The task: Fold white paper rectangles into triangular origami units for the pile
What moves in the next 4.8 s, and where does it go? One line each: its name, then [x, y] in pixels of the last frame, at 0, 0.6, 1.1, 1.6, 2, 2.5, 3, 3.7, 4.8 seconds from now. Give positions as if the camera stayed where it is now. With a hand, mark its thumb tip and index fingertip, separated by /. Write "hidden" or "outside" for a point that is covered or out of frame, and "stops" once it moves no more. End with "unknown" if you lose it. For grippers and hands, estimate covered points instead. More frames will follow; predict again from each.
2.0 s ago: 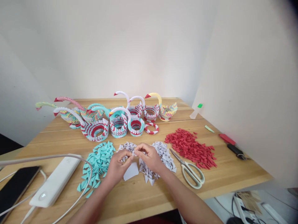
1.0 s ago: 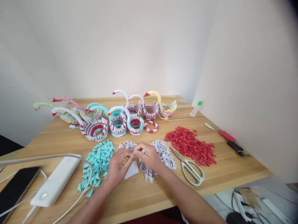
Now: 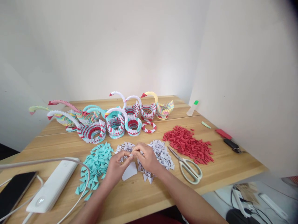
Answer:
small white folded paper piece: [132, 154] [130, 153] [130, 154] [127, 150] [127, 150] [128, 149] [128, 150] [129, 151] [129, 155]
left hand: [132, 155]/[132, 158] [129, 152]/[129, 155] [128, 151]/[127, 151] [127, 149]/[130, 149] [126, 151]/[127, 157] [128, 153]/[131, 157] [129, 154]/[131, 159] [131, 155]/[130, 159] [128, 153]/[129, 157]
right hand: [133, 151]/[133, 155] [134, 149]/[132, 152] [133, 151]/[132, 152] [133, 152]/[128, 155] [134, 150]/[128, 153] [133, 149]/[134, 151] [133, 149]/[133, 148] [132, 156]/[127, 146] [132, 151]/[131, 152]

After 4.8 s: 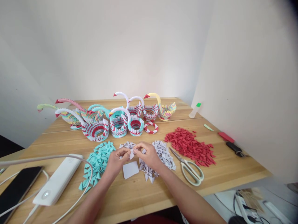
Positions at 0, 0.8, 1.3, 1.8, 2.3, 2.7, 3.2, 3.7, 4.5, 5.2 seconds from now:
small white folded paper piece: [132, 154] [131, 155] [132, 155] [132, 154] [135, 155] [134, 149] [132, 147] [132, 150] stops
right hand: [135, 150]/[134, 151] [135, 151]/[131, 153] [137, 151]/[131, 153] [137, 146]/[133, 150] [136, 152]/[137, 155] [141, 142]/[140, 146] [135, 149]/[136, 150] [136, 149]/[136, 151] [136, 149]/[136, 148] [136, 148]/[136, 152]

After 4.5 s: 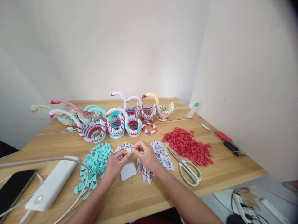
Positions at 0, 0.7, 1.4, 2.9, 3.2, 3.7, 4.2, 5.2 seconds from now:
left hand: [131, 153]/[130, 159] [132, 156]/[131, 159] [131, 154]/[129, 158] [129, 152]/[128, 156] [126, 148]/[129, 156] [129, 151]/[128, 157] stops

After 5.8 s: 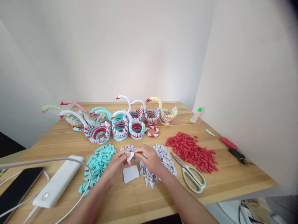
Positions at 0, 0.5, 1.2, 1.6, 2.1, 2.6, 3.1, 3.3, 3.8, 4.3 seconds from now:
left hand: [132, 152]/[130, 160] [134, 155]/[131, 161] [136, 158]/[136, 158] [136, 157]/[135, 161] [133, 155]/[131, 162] [136, 157]/[134, 161] stops
right hand: [137, 153]/[133, 153] [136, 155]/[134, 157] [137, 152]/[135, 153] [136, 156]/[132, 151] [137, 152]/[134, 147] [137, 153]/[134, 153] [137, 154]/[136, 156] stops

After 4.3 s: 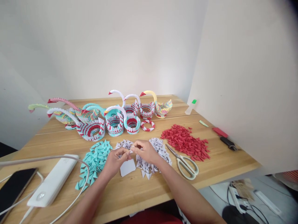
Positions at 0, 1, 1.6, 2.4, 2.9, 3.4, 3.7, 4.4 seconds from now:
left hand: [130, 152]/[130, 158] [132, 153]/[133, 155] [132, 153]/[129, 161] [130, 151]/[131, 155] [130, 151]/[128, 152] [128, 149]/[126, 154] [129, 151]/[128, 153] [128, 150]/[129, 151]
right hand: [132, 148]/[133, 151] [132, 147]/[133, 150] [131, 150]/[132, 153] [133, 145]/[135, 152] [133, 147]/[132, 152] [136, 141]/[131, 148] [131, 148]/[132, 151] [131, 148]/[133, 152]

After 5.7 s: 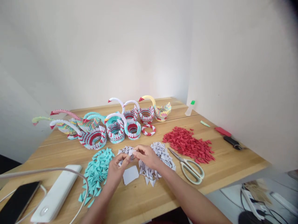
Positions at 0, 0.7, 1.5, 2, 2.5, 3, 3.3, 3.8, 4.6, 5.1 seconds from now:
left hand: [130, 156]/[130, 162] [129, 155]/[130, 162] [131, 157]/[132, 159] [131, 157]/[132, 160] [131, 155]/[128, 153] [131, 156]/[130, 156] [131, 156]/[132, 157] [129, 155]/[131, 158] [132, 157]/[134, 154] [130, 157]/[132, 151]

